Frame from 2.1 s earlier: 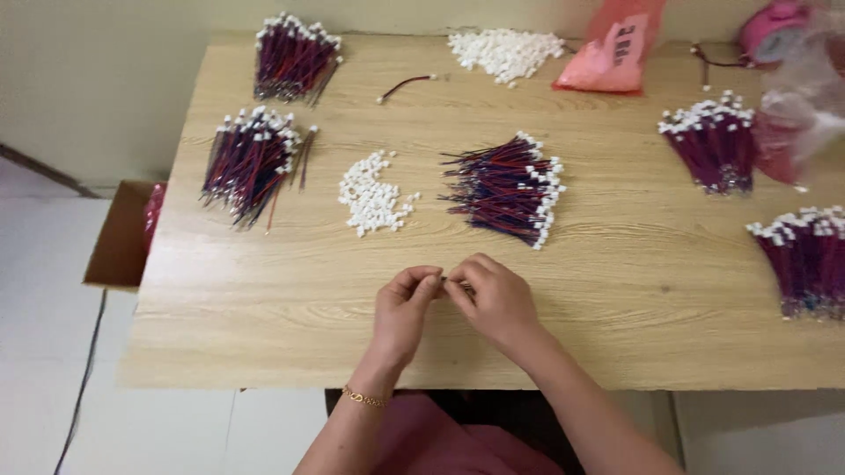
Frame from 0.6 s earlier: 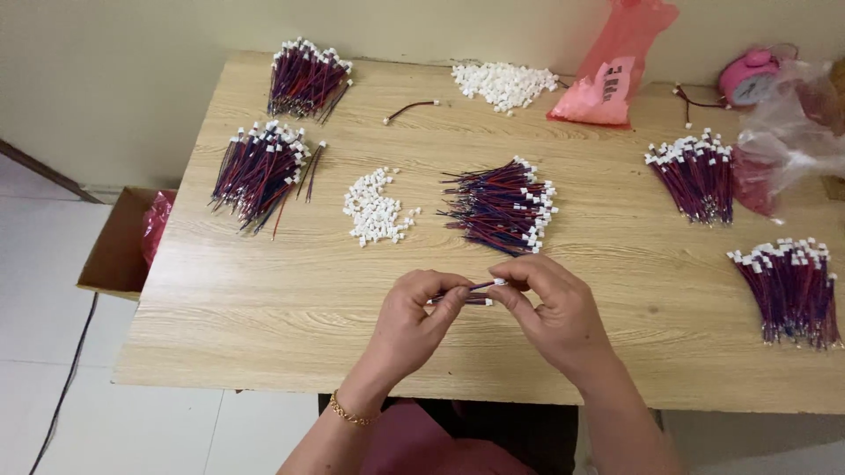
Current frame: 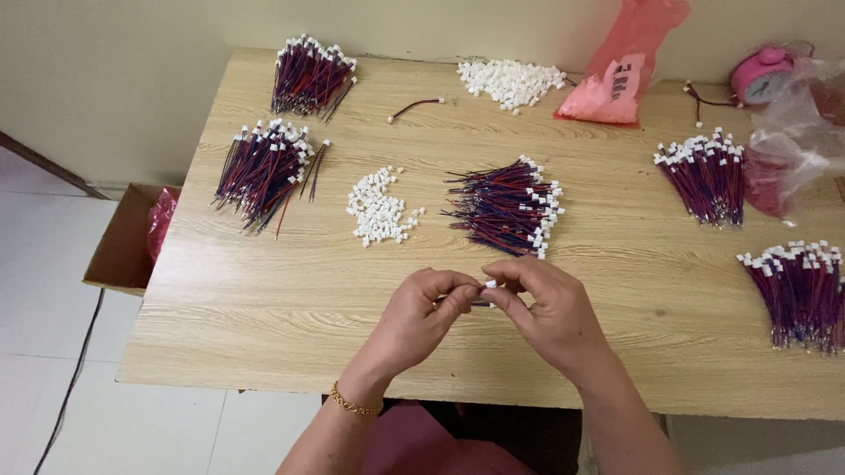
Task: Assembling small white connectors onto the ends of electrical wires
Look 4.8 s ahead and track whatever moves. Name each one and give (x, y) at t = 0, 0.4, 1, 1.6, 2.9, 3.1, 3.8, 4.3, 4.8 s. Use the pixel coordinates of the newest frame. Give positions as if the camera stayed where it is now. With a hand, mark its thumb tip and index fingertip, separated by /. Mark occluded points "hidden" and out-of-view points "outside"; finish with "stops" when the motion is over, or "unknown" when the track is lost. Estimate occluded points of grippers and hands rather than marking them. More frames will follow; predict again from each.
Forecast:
red and blue wire with white plug: (475, 289) (481, 266) (465, 279) (464, 274) (493, 264) (489, 271) (482, 300) stops
left hand: (475, 287)/(484, 293) (432, 276)/(438, 279) (456, 280)/(455, 277) (440, 270)/(447, 272) (430, 212)/(429, 208) (432, 234)/(435, 221) (430, 282)/(441, 279) (435, 289)/(444, 281) (445, 296)/(451, 287)
right hand: (489, 288)/(485, 271) (523, 261)/(527, 247) (470, 276)/(462, 275) (466, 273)/(463, 277) (476, 263)/(475, 262) (471, 271)/(472, 272) (461, 304)/(465, 305) (465, 303)/(468, 306) (466, 301)/(472, 305)

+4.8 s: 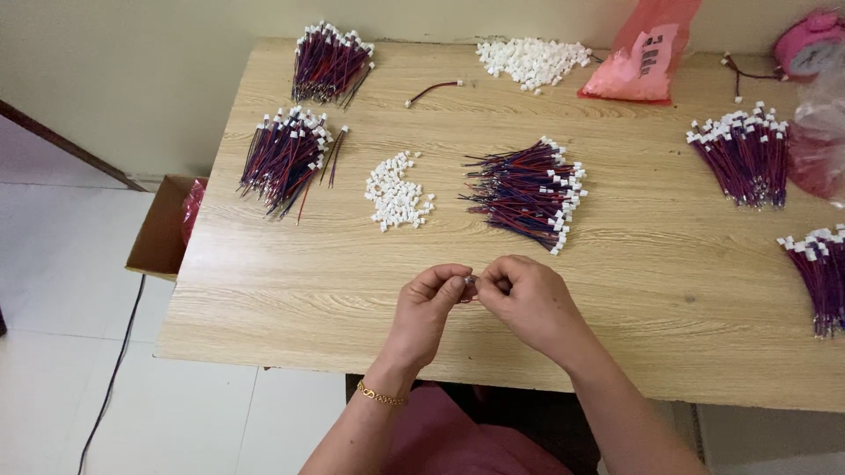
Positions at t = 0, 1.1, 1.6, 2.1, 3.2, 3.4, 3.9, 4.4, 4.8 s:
red and blue wire with white plug: (499, 284) (486, 277) (488, 273) (486, 274) (478, 268) (485, 273) stops
small white connector: (469, 278) (460, 265) (462, 266) (462, 267) (461, 263) hidden hidden hidden hidden
left hand: (460, 279)/(466, 271) (451, 263)/(458, 255) (454, 265)/(460, 258) (455, 266)/(461, 259) (455, 262)/(460, 257) (449, 264)/(452, 255) (447, 269)/(450, 254) (450, 275)/(455, 262) (458, 262)/(454, 239)
right hand: (481, 284)/(487, 288) (471, 276)/(473, 278) (477, 274)/(483, 278) (477, 269)/(482, 275) (480, 263)/(481, 262) (553, 238)/(558, 230) (547, 233)/(561, 214) (542, 230)/(546, 221) (546, 224)/(549, 216)

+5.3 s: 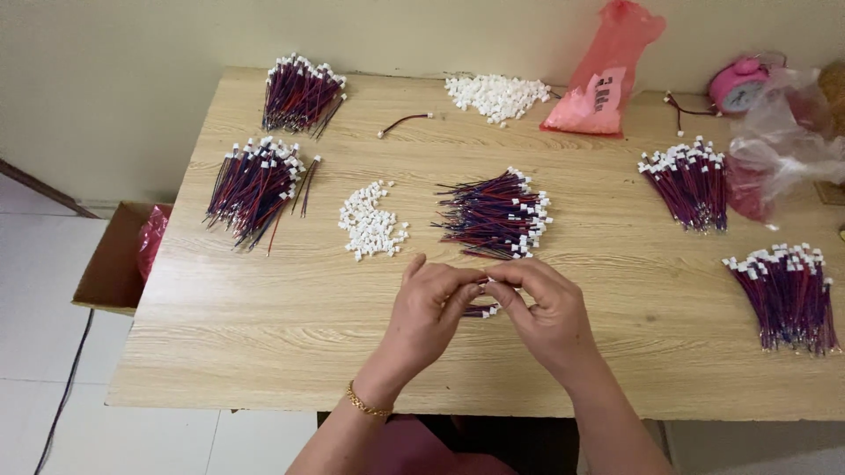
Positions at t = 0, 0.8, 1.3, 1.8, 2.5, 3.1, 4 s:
red and blue wire with white plug: (473, 281) (391, 253) (419, 269) (469, 286) (463, 296) (468, 292) (462, 298)
red and blue wire with white plug: (487, 271) (478, 278) (483, 248) stops
left hand: (480, 289)/(482, 278) (366, 275)/(374, 272) (392, 289)/(398, 286) (424, 307)/(427, 309) (458, 300)/(466, 291) (428, 307)/(433, 304) (429, 302)/(425, 280)
right hand: (489, 285)/(486, 271) (502, 301)/(501, 291) (503, 260)/(504, 248) (497, 271)/(497, 259) (473, 294)/(475, 275) (494, 281)/(498, 265) (453, 303)/(451, 301)

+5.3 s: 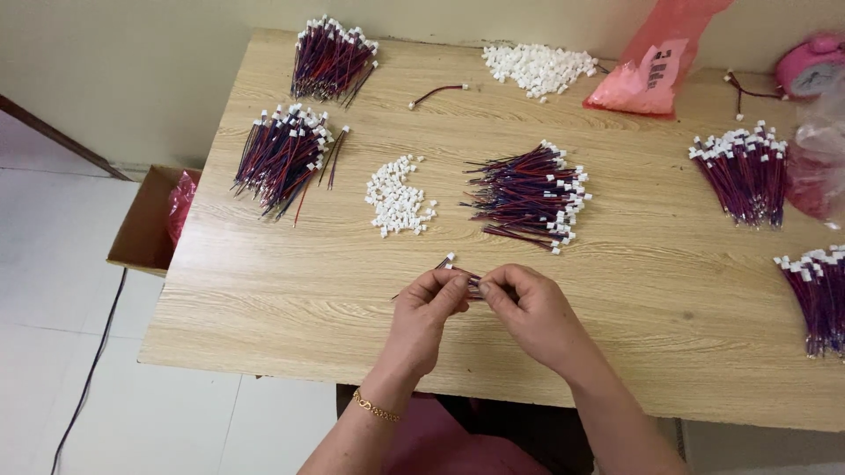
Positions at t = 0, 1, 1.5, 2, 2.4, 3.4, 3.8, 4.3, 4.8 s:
red and blue wire with white plug: (486, 284) (499, 274) (498, 269) (497, 278) (492, 294) stops
small white connector: hidden hidden hidden (440, 253) (455, 285) (463, 291) stops
left hand: (464, 278)/(467, 277) (420, 244)/(418, 236) (421, 223)/(423, 226) (441, 260)/(438, 248) (453, 289)/(455, 277) (458, 292)/(464, 282) stops
right hand: (484, 286)/(481, 291) (486, 270)/(486, 273) (481, 264)/(478, 264) (479, 281)/(479, 280) (475, 299)/(479, 298) stops

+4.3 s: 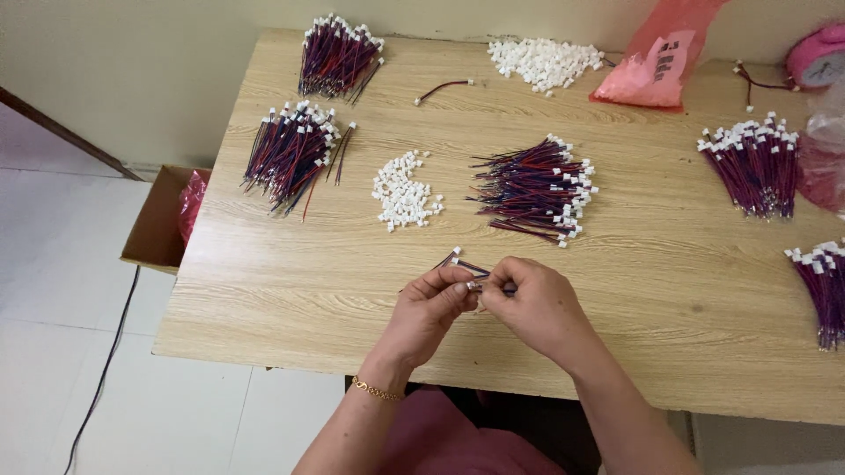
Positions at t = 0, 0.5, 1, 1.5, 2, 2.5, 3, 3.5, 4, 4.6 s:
right hand: (487, 291)/(492, 292) (486, 289)/(491, 292) (488, 291)/(489, 292) (482, 284)/(485, 287) (483, 283)/(481, 283) (486, 281)/(481, 283) (481, 280)/(478, 281) (476, 280)/(474, 279) (479, 284)/(485, 287) (482, 283)/(485, 285)

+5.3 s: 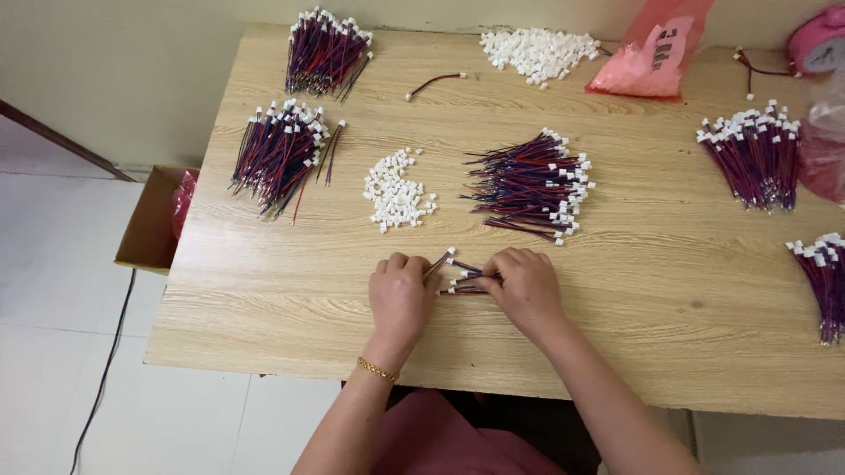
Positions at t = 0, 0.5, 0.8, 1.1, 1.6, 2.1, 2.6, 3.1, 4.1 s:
red and blue wire with white plug: (433, 267) (445, 267) (462, 275) (479, 275) (466, 291) (465, 277) (469, 275) (507, 255) (505, 263)
left hand: (438, 280)/(425, 270) (438, 271)/(431, 271) (472, 277)/(480, 267) (449, 281)/(457, 282) (458, 288)/(463, 289) (439, 275)/(451, 267) (453, 276)/(456, 277) (446, 234)/(444, 221) (424, 216)/(421, 212)
right hand: (482, 282)/(490, 274) (464, 260)/(458, 248) (476, 271)/(471, 263) (505, 267)/(499, 260) (469, 286)/(470, 280) (481, 284)/(478, 281) (478, 280)/(473, 278) (487, 260)/(487, 258) (483, 266)/(481, 266)

